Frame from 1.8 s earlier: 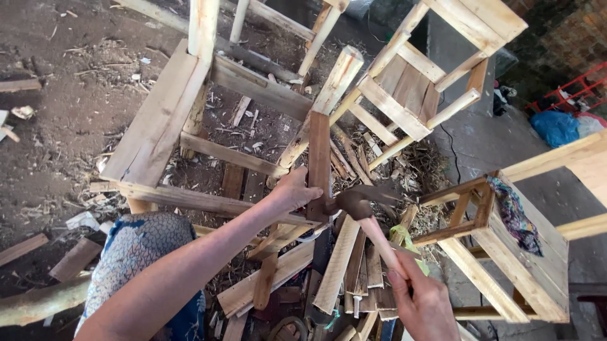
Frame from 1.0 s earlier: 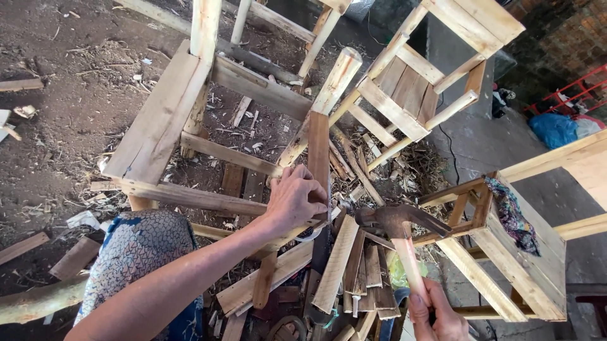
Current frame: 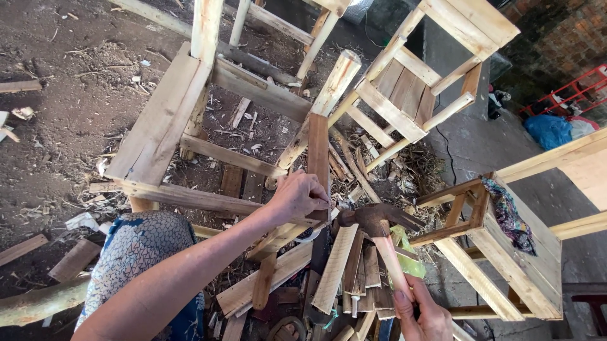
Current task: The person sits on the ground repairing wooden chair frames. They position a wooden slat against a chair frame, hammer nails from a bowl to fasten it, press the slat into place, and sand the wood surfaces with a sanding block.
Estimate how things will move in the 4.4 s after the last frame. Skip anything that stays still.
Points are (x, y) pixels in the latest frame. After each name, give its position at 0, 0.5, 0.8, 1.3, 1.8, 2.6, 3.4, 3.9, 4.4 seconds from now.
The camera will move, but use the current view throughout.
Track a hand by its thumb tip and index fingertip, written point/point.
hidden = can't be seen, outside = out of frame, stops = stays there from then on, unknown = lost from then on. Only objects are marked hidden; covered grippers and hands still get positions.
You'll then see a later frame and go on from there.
claw hammer with wooden handle: (386, 250) (386, 249) (382, 239) (403, 228) (378, 236) (387, 240) (378, 234) (391, 225) (410, 229)
left hand: (326, 207)/(327, 206) (327, 211)/(326, 210) (323, 211)/(326, 211) (324, 211)/(327, 210) (318, 213)/(321, 214) (318, 206)/(306, 161) stops
right hand: (398, 294)/(399, 277) (396, 291)/(398, 276) (396, 280)/(397, 260) (405, 269)/(407, 254) (391, 273)/(393, 255) (399, 281)/(398, 266) (396, 272)/(396, 249) (405, 265)/(407, 249) (411, 269)/(414, 255)

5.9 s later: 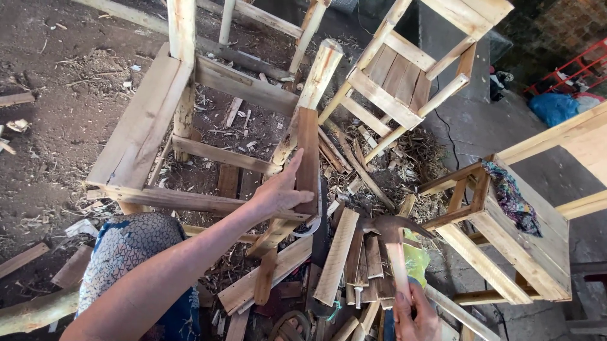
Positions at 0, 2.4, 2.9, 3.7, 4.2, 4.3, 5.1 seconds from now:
claw hammer with wooden handle: (396, 258) hidden hidden hidden hidden hidden (358, 286)
left hand: (311, 197)/(301, 147) (374, 238)/(374, 197) (286, 89)/(290, 105) (315, 132)/(297, 102) (313, 125)/(283, 102) (310, 124)/(284, 114) (166, 133)/(150, 114)

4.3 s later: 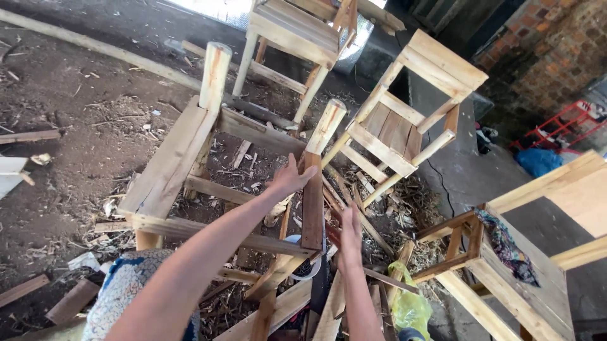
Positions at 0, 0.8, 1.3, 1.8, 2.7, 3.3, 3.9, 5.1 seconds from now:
brown piece of sandpaper: hidden hidden hidden hidden hidden outside (313, 231) (310, 161)
left hand: (315, 168)/(292, 159) (187, 175)/(173, 158) (180, 174)/(170, 147) (164, 164)/(163, 147) (151, 164)/(149, 160) (223, 196)/(239, 183) (308, 250)/(289, 239) (308, 256)/(290, 249)
right hand: (348, 209)/(354, 204) (325, 233)/(327, 215) (365, 262)/(345, 252) (367, 335)/(362, 336) outside/(279, 325) outside/(286, 339) (341, 233)/(320, 220) (326, 171)/(311, 157)

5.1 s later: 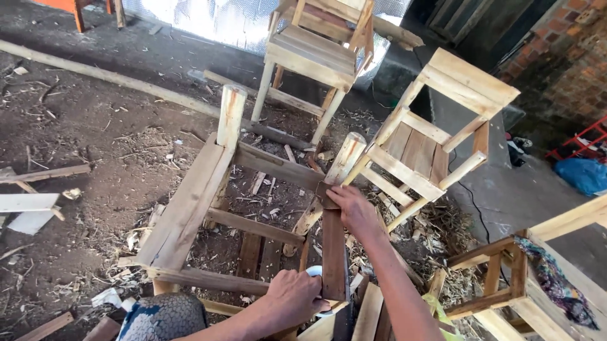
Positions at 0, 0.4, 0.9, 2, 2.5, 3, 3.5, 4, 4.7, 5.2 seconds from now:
brown piece of sandpaper: (327, 195) (324, 194) (325, 205) (331, 195) (334, 197) (333, 210) (335, 234) (337, 223) (331, 206) (327, 217)
left hand: (326, 304)/(307, 294) (325, 301)/(306, 290) (325, 302)/(304, 292) (321, 298)/(305, 292) (309, 296)/(303, 291) (308, 292)/(303, 289) (308, 291)/(307, 284) (307, 294)/(309, 285) stops
right hand: (345, 206)/(329, 191) (345, 202)/(327, 191) (344, 209)/(326, 197) (351, 205)/(331, 192) (360, 212)/(337, 198) (352, 223)/(334, 208) (354, 244)/(336, 229) (362, 234)/(341, 213) (350, 219)/(336, 200) (346, 231)/(332, 206)

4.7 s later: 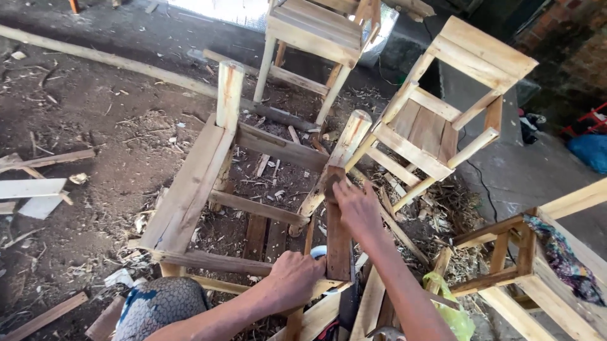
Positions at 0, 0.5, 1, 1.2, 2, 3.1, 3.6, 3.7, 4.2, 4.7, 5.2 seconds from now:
unfinished wooden chair frame: (257, 207) (256, 208) (254, 207) (258, 213) (253, 216) (265, 222) (263, 225) (266, 226) (265, 233) (262, 228) (261, 223)
brown piece of sandpaper: (333, 189) (329, 199) (333, 198) (335, 208) (328, 210) (332, 182) (331, 194) (335, 214) (337, 216) (337, 260) (341, 266)
left hand: (305, 274)/(309, 271) (304, 274)/(309, 268) (307, 274)/(307, 269) (319, 246)/(316, 231) (320, 212)/(317, 183) (321, 171)/(316, 166) (322, 183)/(317, 178) (325, 196)/(320, 192) (324, 207)/(320, 198) (324, 244)/(321, 236) (326, 254)/(327, 245)
right hand: (352, 202)/(338, 182) (348, 213)/(334, 189) (351, 216)/(338, 190) (349, 220)/(333, 208) (336, 246)/(357, 217) (333, 262)/(354, 229) (335, 262)/(354, 229) (338, 262)/(354, 229) (330, 295)/(350, 236) (321, 290)/(335, 249) (319, 285)/(322, 263)

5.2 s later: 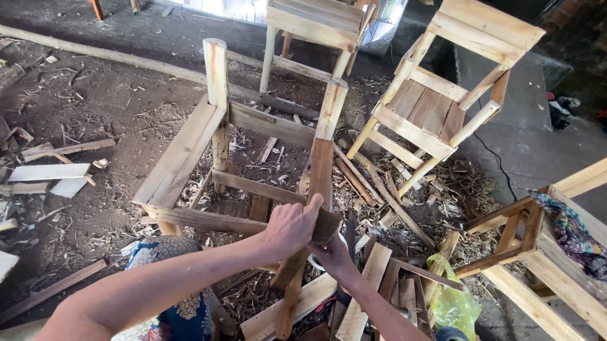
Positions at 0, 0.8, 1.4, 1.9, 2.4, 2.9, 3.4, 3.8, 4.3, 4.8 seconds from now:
unfinished wooden chair frame: (252, 188) (247, 205) (259, 219) (255, 213) (248, 196) (240, 197) (240, 198) (235, 197) (235, 197) (235, 184)
brown piece of sandpaper: (324, 225) (238, 145) (182, 169) (181, 164) (163, 167) (164, 179) (189, 175) (253, 188) (328, 214) (333, 209)
left hand: (311, 215)/(311, 205) (222, 137)/(222, 130) (177, 170)/(180, 161) (180, 168)/(180, 160) (167, 163)/(167, 163) (165, 174)/(163, 174) (180, 172)/(178, 170) (243, 177)/(240, 173) (322, 205)/(314, 186) (326, 239)/(294, 238)
right hand: (307, 246)/(312, 228) (337, 231)/(332, 216) (333, 217)/(322, 215) (333, 214)/(322, 220) (325, 212)/(325, 208) (326, 216)/(327, 212) (346, 200)/(332, 208) (370, 201)/(356, 203) (328, 220)/(333, 187) (334, 224)/(325, 207)

